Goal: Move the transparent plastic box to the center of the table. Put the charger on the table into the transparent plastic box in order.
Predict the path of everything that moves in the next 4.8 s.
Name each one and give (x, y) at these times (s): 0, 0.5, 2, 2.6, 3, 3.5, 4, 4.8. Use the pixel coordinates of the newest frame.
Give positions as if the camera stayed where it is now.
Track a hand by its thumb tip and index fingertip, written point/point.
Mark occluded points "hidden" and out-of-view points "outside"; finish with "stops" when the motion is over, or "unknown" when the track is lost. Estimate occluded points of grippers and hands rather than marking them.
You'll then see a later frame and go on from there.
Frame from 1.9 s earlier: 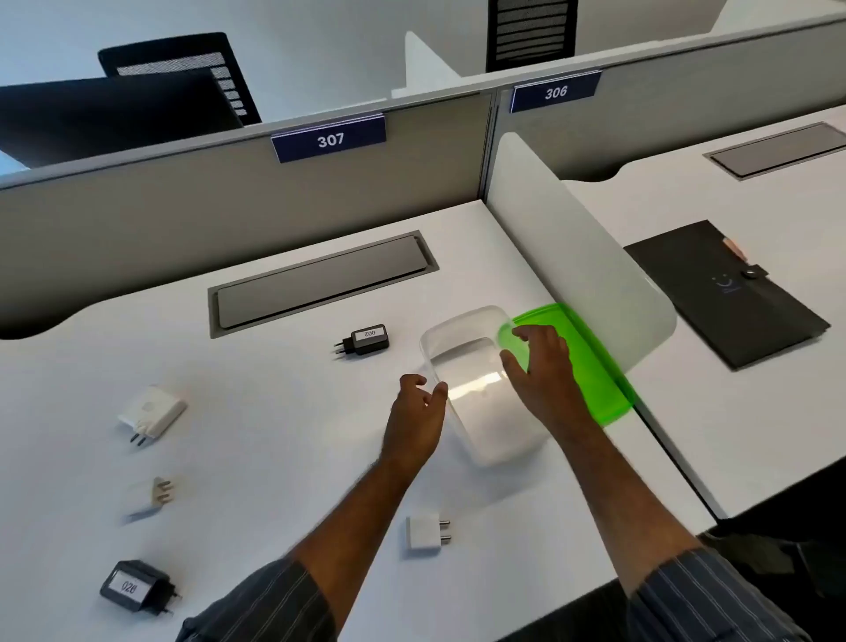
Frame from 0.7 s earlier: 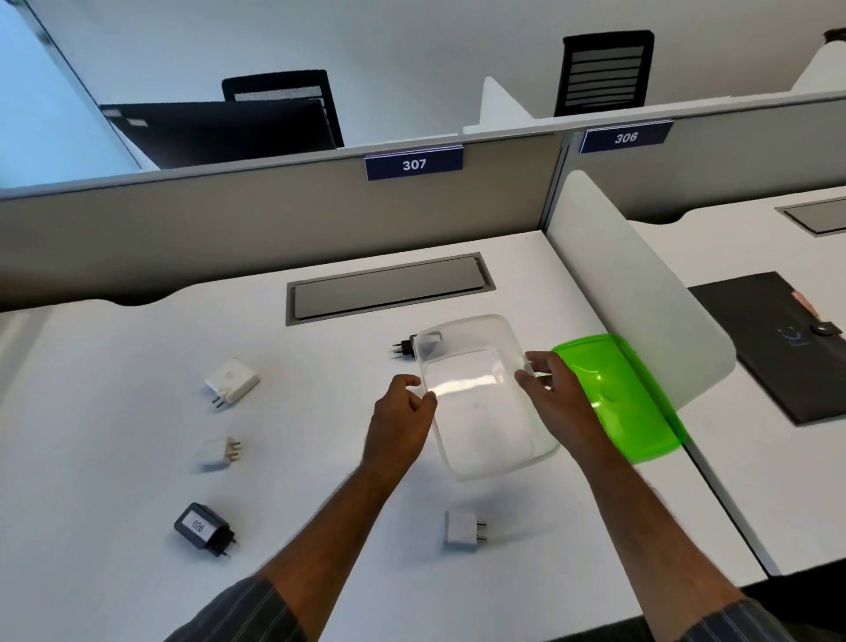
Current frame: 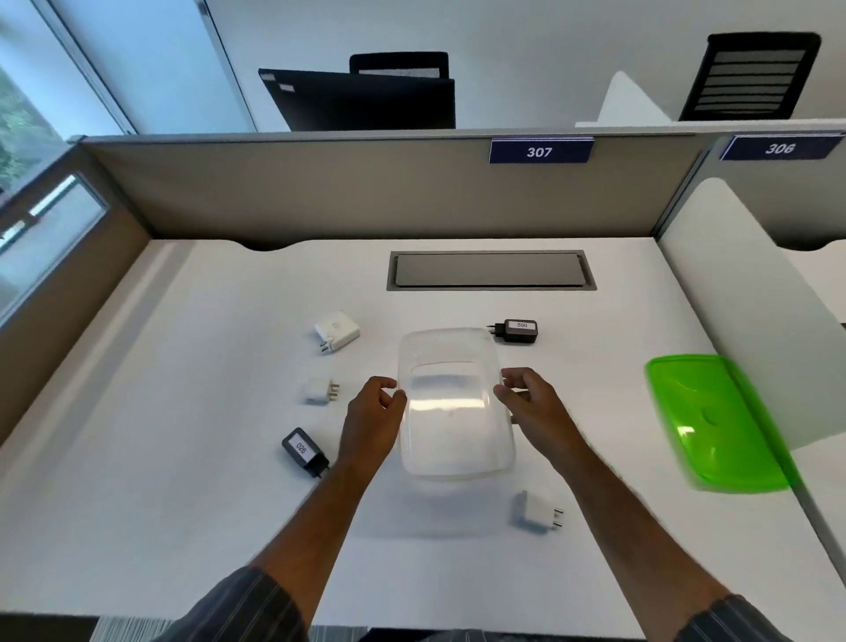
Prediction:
transparent plastic box: (453, 404) (408, 426) stops
large white square charger: (336, 331) (336, 331) (336, 331) (333, 333) (334, 337) (344, 326) (377, 369) (398, 463)
left hand: (399, 392)/(396, 387) (359, 413)/(355, 411) (244, 415)/(223, 389) (253, 400)/(233, 378) (253, 399)/(234, 377) (258, 404)/(240, 377) (297, 414)/(280, 382) (350, 430)/(349, 416)
right hand: (496, 388)/(498, 378) (449, 410)/(454, 402) (311, 360)/(315, 347) (329, 340)/(323, 313) (331, 347)/(321, 318) (332, 348)/(326, 304) (362, 399)/(373, 352) (389, 494)/(399, 447)

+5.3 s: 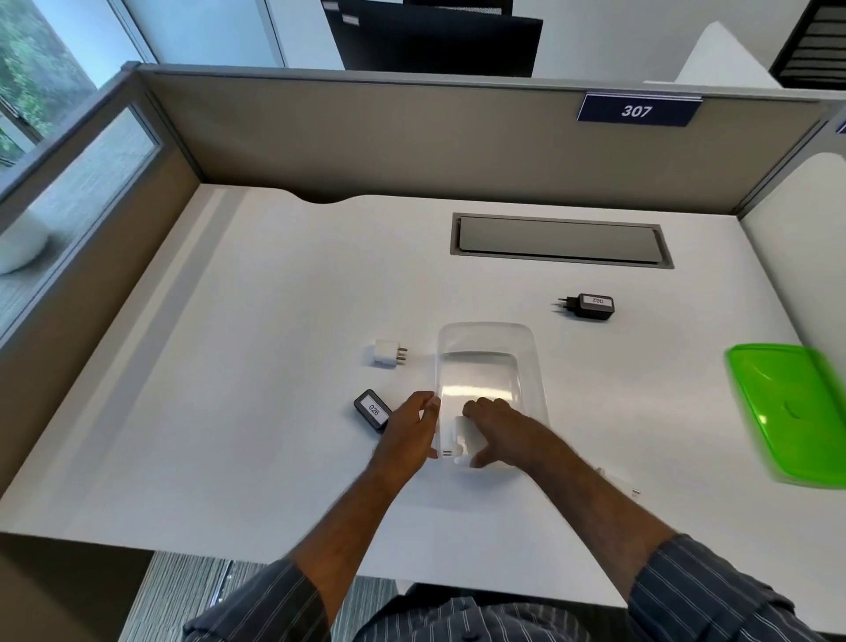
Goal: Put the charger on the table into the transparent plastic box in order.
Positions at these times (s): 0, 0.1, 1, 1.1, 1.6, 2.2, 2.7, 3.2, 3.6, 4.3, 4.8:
black charger labeled 026: (373, 409) (373, 409) (373, 409) (373, 409) (362, 406) (372, 390) (465, 371) (467, 401) (463, 410) stops
left hand: (434, 401)/(436, 395) (434, 400)/(436, 395) (341, 406)/(322, 381) (337, 410)/(319, 382) (339, 421)/(317, 389) (339, 422)/(317, 392) (367, 414)/(345, 384) (389, 411)/(362, 384) stops
right hand: (473, 465)/(470, 420) (478, 464)/(468, 421) (395, 401)/(397, 383) (377, 405)/(384, 389) (359, 418)/(372, 396) (368, 398)/(382, 379) (464, 383)/(470, 356) (478, 409)/(465, 387) (473, 412)/(458, 396) (398, 336)/(399, 326) (391, 351)/(391, 335)

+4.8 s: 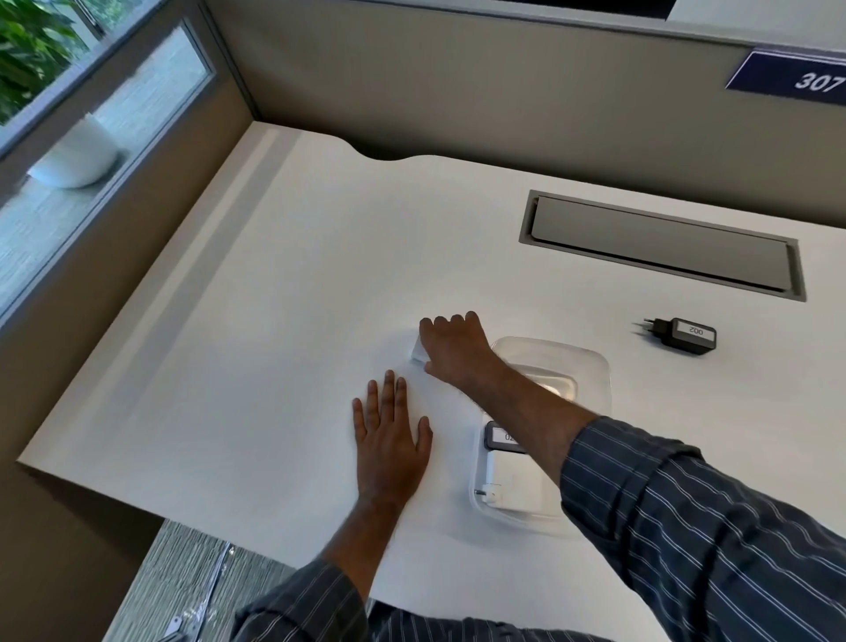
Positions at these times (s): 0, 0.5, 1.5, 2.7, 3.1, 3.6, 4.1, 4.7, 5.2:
small white charger: (420, 351) (433, 326) (500, 398) (501, 406) stops
black charger labeled 002: (686, 335) (686, 335) (686, 335) (686, 335) (668, 332) (666, 330) (605, 334) (515, 383) (511, 381)
right hand: (433, 353)/(436, 334) (442, 339)/(454, 323) (504, 413)/(506, 386) (653, 361)/(658, 337) (685, 358)/(689, 319) (695, 354)/(686, 331) (601, 363)/(617, 327) (538, 401)/(530, 378) (543, 401)/(527, 379)

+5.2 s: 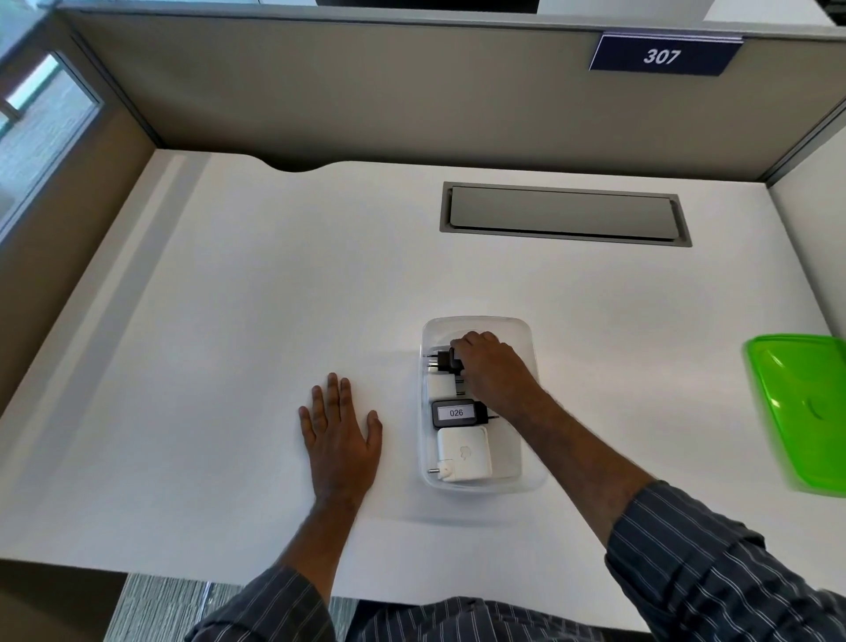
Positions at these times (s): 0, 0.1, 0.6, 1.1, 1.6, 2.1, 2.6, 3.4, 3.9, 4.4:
white two-pin charger: (616, 501) (616, 501) (616, 501) (616, 501) (608, 496) (599, 460) (512, 389) (479, 386) stops
right hand: (480, 372)/(463, 356) (480, 372)/(460, 355) (547, 365)/(542, 353) (591, 469)/(597, 443) (601, 528)/(606, 485) (585, 473)/(596, 442) (503, 412)/(507, 372) (491, 388)/(481, 369) (489, 390)/(481, 371) (479, 397)/(481, 375)

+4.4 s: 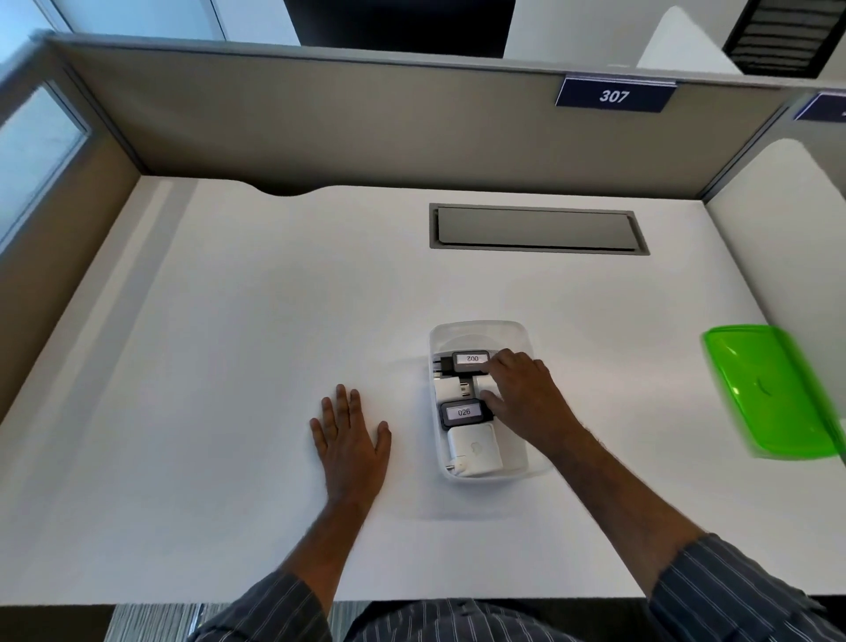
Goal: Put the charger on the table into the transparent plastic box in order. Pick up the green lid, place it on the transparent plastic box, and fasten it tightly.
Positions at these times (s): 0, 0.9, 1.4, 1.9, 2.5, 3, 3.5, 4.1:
green plastic lid: (771, 392) (771, 392) (771, 392) (771, 392) (771, 392) (770, 392) (800, 380) (743, 368)
left hand: (379, 428)/(351, 394) (440, 346)/(417, 305) (568, 352)/(555, 300) (682, 384)/(668, 341) (762, 424)/(751, 387) (764, 437)/(752, 398) (827, 393)/(790, 386) (760, 385)/(757, 370)
right hand: (487, 394)/(486, 374) (576, 386)/(599, 356) (688, 399)/(713, 369) (785, 430)/(808, 416) (822, 450)/outside (834, 445)/outside outside (785, 436)/(801, 412)

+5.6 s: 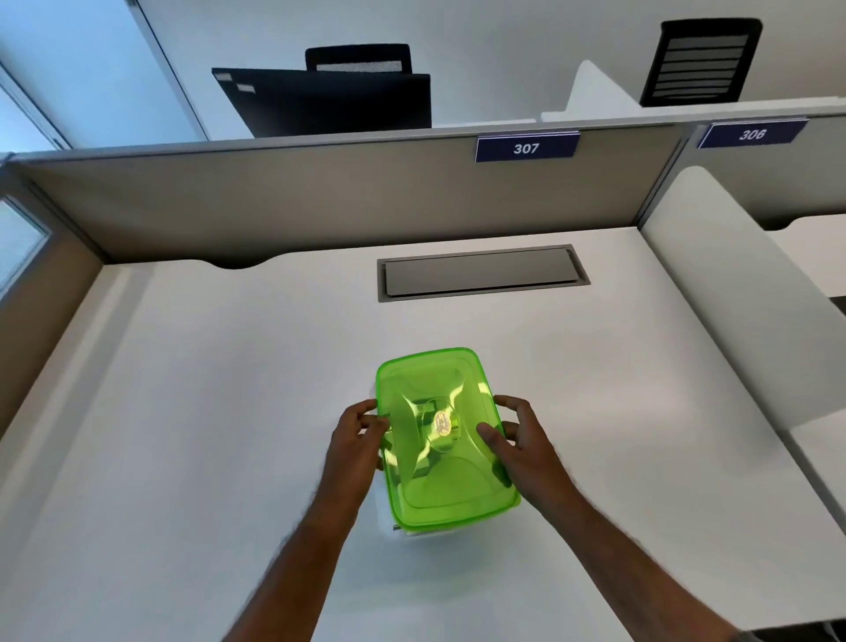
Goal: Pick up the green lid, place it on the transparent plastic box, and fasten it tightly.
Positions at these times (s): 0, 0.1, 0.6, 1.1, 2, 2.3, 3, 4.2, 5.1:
green plastic lid: (443, 438) (441, 441) (433, 447) stops
left hand: (380, 422)/(380, 404) (371, 418)/(374, 409) (367, 420)/(367, 417) (377, 384)/(378, 381) (379, 383)/(374, 384) (378, 383)/(373, 385) (379, 382)/(382, 380) (375, 384)/(379, 381) (380, 397)/(376, 387)
right hand: (479, 424)/(491, 402) (473, 427)/(485, 402) (459, 432)/(472, 403) (467, 439)/(476, 417) (483, 470)/(502, 483) (478, 490)/(506, 512) (477, 499)/(508, 511) (445, 358)/(455, 373) (449, 357)/(456, 373)

